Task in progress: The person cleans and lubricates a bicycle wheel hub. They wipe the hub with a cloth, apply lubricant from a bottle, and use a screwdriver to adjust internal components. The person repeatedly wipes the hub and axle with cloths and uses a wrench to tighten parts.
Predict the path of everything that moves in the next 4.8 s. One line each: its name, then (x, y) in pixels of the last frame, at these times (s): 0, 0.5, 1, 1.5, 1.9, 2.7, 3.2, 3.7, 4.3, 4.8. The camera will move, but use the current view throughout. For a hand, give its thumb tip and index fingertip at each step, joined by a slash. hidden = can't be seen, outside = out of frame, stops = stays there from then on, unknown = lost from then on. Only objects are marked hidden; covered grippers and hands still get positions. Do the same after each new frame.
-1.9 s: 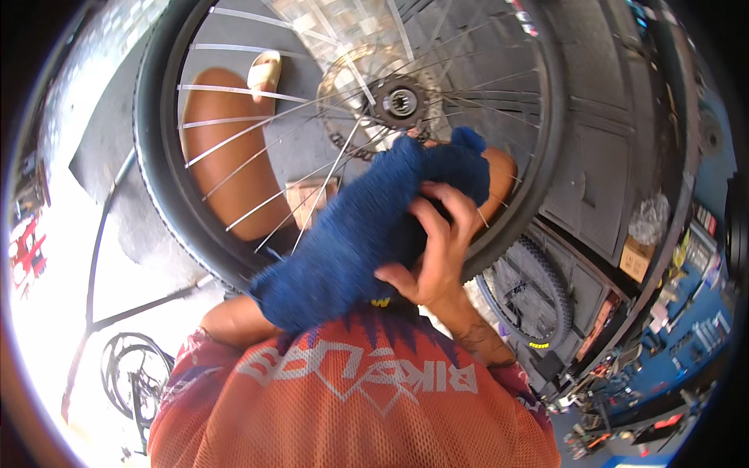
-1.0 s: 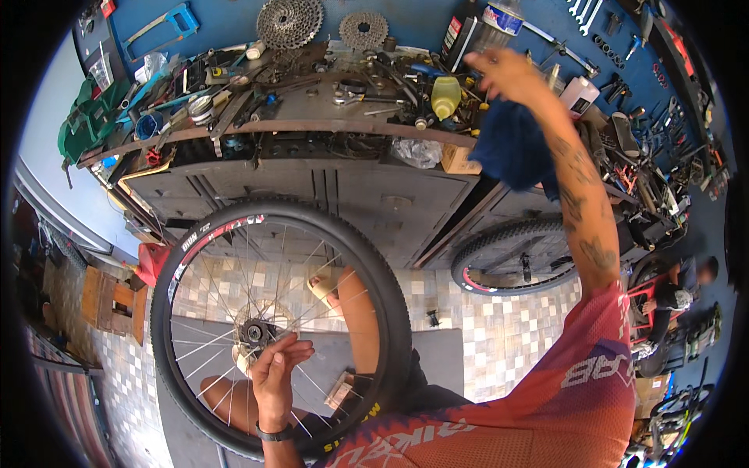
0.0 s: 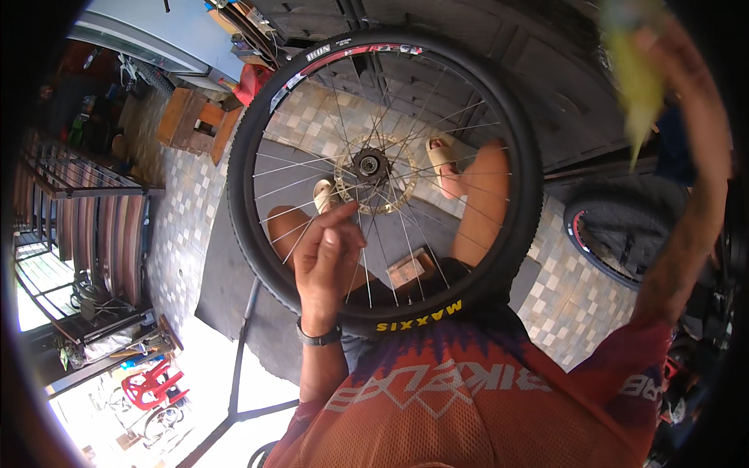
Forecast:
yellow lubricant squeeze bottle: (633, 76) (425, 265) (425, 284) (421, 259) (418, 244) (321, 217) (324, 199) stops
left hand: (330, 231)/(350, 205) (400, 264)/(395, 244) (410, 276)/(400, 264) (403, 245)/(405, 235) (409, 256)/(410, 220) (333, 216)/(325, 195) (344, 192)/(340, 170) (346, 198)/(346, 183) (347, 193)/(352, 181) (346, 189)/(351, 174)
right hand: (635, 41)/(626, 18) (420, 272)/(419, 239) (428, 279)/(417, 248) (436, 252)/(416, 227) (443, 258)/(429, 236) (370, 217)/(365, 197) (361, 179)/(333, 182) (358, 186)/(334, 191) stops

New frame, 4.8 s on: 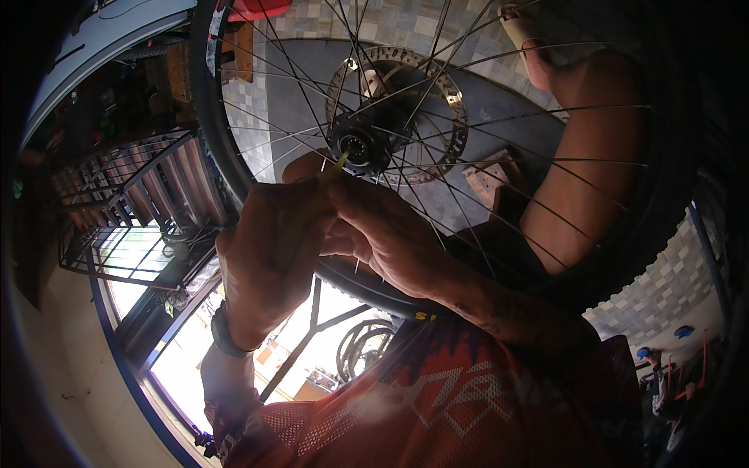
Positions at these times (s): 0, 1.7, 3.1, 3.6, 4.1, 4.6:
yellow lubricant squeeze bottle: (304, 211) (303, 222) (295, 202) (291, 204) (288, 207) (287, 210)
left hand: (316, 214)/(316, 187) (319, 221)/(311, 195) (308, 201)/(307, 175) (302, 200)/(304, 175) (300, 199)/(302, 179) (299, 203)/(302, 185)
right hand: (342, 186)/(304, 194) (343, 194)/(310, 194) (323, 215)/(297, 168) (335, 168)/(296, 186) (333, 170)/(295, 189) (332, 174)/(295, 192)

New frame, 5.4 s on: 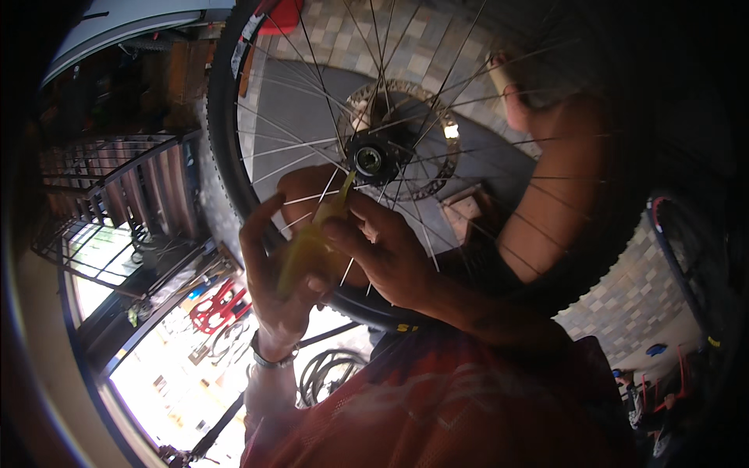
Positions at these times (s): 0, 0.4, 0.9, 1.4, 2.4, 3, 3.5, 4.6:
yellow lubricant squeeze bottle: (314, 243) (355, 351) hidden hidden hidden hidden hidden hidden
left hand: (315, 270)/(276, 205) (368, 313)/(378, 293) (300, 254)/(311, 245) (267, 270)/(269, 251) (284, 272)/(287, 252) (286, 268)/(289, 251) (291, 257)/(299, 248) (296, 256)/(304, 247)
right hand: (326, 230)/(314, 218) (324, 322)/(364, 263) unknown

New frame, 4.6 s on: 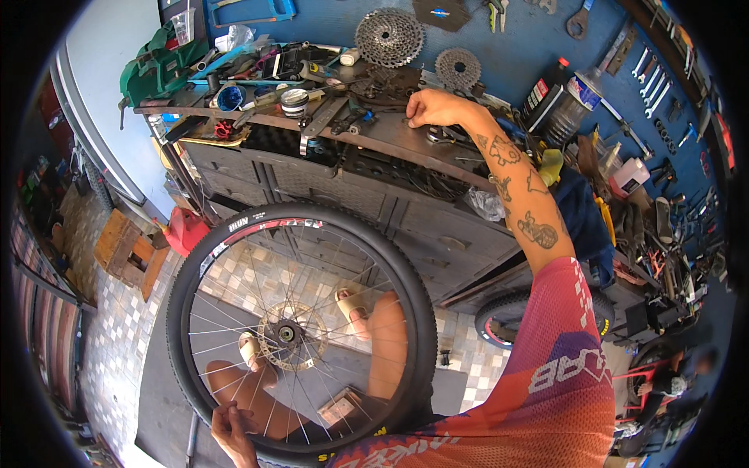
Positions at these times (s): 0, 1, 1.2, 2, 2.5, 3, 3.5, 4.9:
brown rag: (589, 154) (589, 154) (589, 154) (589, 154) (581, 157) (642, 136) (320, 340) (249, 430)
small metal ring: (411, 123) (559, 354) hidden hidden hidden hidden hidden hidden
left hand: (230, 407)/(234, 405) (495, 312)/(501, 302) (523, 341)/(527, 335) (254, 333)/(253, 329) (256, 364)/(257, 355) (330, 327)/(325, 317) (292, 390)/(284, 375) (223, 463)/(217, 442)
right hand: (413, 126)/(413, 116) (538, 346)/(547, 340) (603, 331)/(607, 331) (607, 183)/(608, 181) (593, 162)/(596, 168) (676, 96)/(667, 91) (415, 214)/(398, 205) (287, 368)/(270, 353)

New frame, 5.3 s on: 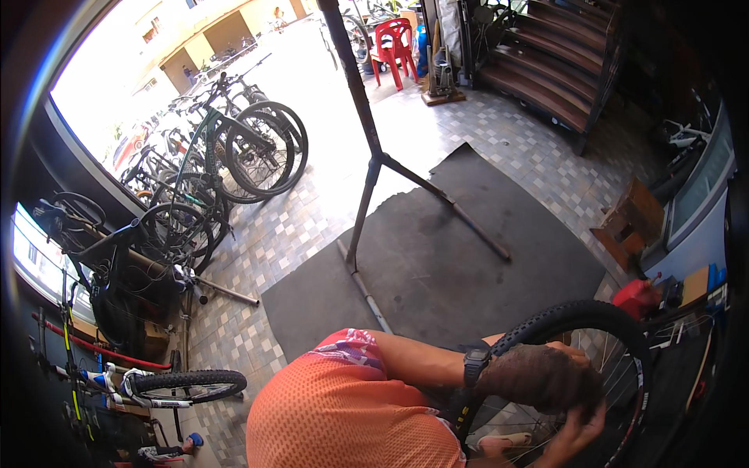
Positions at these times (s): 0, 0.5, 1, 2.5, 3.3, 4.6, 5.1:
brown rag: (538, 378) (540, 390) (561, 424) (557, 407) (548, 419) (548, 451) (547, 455)
left hand: (562, 381)/(573, 378) (554, 415)/(575, 411) (553, 428)/(581, 425) (563, 412)/(589, 390) (549, 417)/(569, 399) (531, 441)/(549, 441) (539, 441)/(547, 442)
right hand: (573, 403)/(588, 390) (551, 424)/(574, 414) (552, 445)/(573, 440) (552, 443)/(559, 445) (548, 454)/(552, 456) (533, 461)/(545, 462) (534, 463)/(546, 463)

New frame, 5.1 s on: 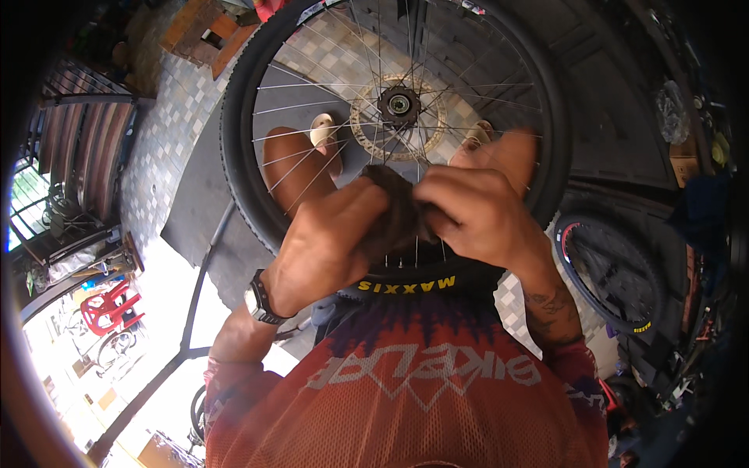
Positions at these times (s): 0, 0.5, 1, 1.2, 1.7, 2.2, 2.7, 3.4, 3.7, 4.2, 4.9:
brown rag: (393, 213) (396, 201) (398, 194) (393, 191) (410, 184) (408, 182) (425, 169) (418, 199) (427, 198) (438, 187) (446, 175)
left hand: (374, 217)/(373, 208) (381, 213)/(376, 201) (383, 204)/(372, 184) (366, 178)/(366, 166) (397, 182)/(392, 175) (390, 176)/(401, 168) (370, 168)/(384, 158) (397, 213)/(397, 203) (402, 213)/(402, 204) (413, 208)/(416, 196) (418, 189)/(418, 174)
right hand: (422, 213)/(419, 196) (428, 199)/(425, 183) (421, 199)/(427, 181) (423, 169)/(421, 154) (443, 190)/(442, 182) (440, 194)/(448, 190) (470, 168)/(477, 128) (444, 211)/(441, 183) (438, 204)/(443, 179) (444, 193)/(452, 170) (446, 185)/(461, 143)

